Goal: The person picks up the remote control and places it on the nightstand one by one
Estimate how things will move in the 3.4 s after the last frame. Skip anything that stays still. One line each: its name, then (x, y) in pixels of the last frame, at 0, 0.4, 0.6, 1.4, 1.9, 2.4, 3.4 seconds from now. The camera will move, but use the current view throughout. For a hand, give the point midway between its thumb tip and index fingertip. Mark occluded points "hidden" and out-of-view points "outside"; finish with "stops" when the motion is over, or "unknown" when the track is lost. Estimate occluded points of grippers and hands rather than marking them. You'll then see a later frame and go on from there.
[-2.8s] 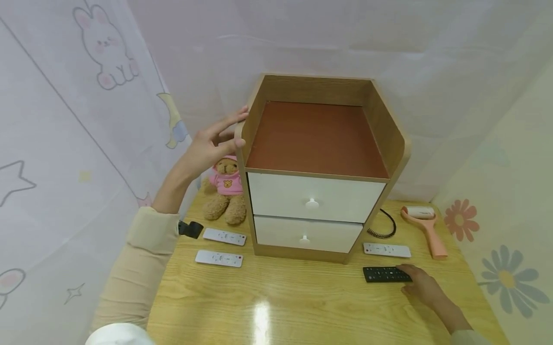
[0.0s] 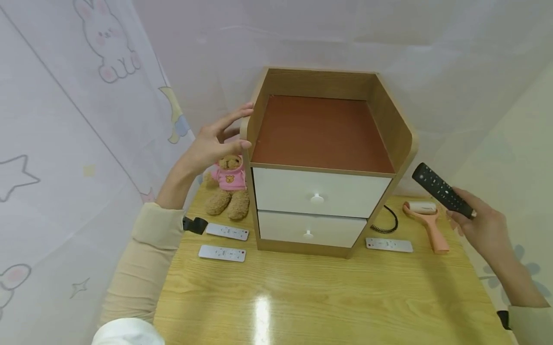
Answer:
black remote control: (443, 191) (467, 155) (471, 140) (435, 82) (380, 79) (346, 87) (316, 112)
right hand: (446, 201) (473, 168) (477, 152) (446, 93) (392, 86) (361, 88) (328, 109)

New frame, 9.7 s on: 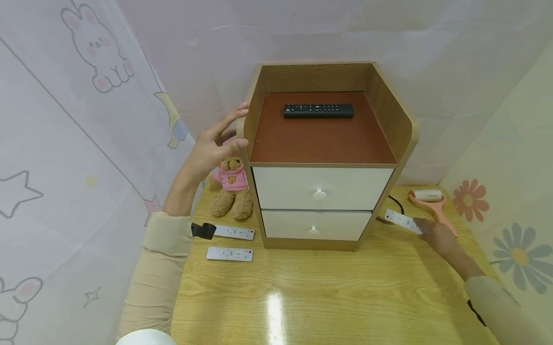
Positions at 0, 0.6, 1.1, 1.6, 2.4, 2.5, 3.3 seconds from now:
white remote control: (405, 222) (417, 200) (434, 175) (450, 150) (457, 98) (457, 92) (419, 68)
right hand: (410, 228) (418, 205) (438, 184) (455, 161) (465, 107) (464, 100) (431, 79)

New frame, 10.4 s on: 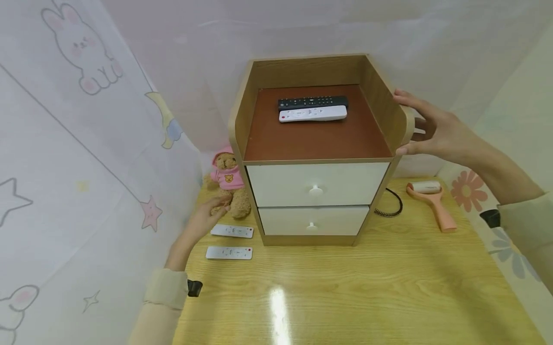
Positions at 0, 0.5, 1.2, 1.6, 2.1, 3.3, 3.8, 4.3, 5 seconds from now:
white remote control: (229, 253) (229, 253) (234, 253) (235, 252) (235, 254) (265, 250) (285, 227) (314, 200) (322, 161)
left hand: (223, 202) (220, 249) (220, 254) (219, 251) (218, 256) (239, 252) (245, 229) (252, 201) (280, 166)

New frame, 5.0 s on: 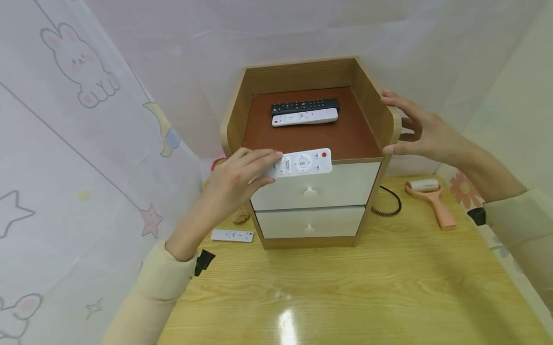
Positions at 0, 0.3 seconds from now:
white remote control: (294, 164) (304, 144)
left hand: (271, 169) (281, 150)

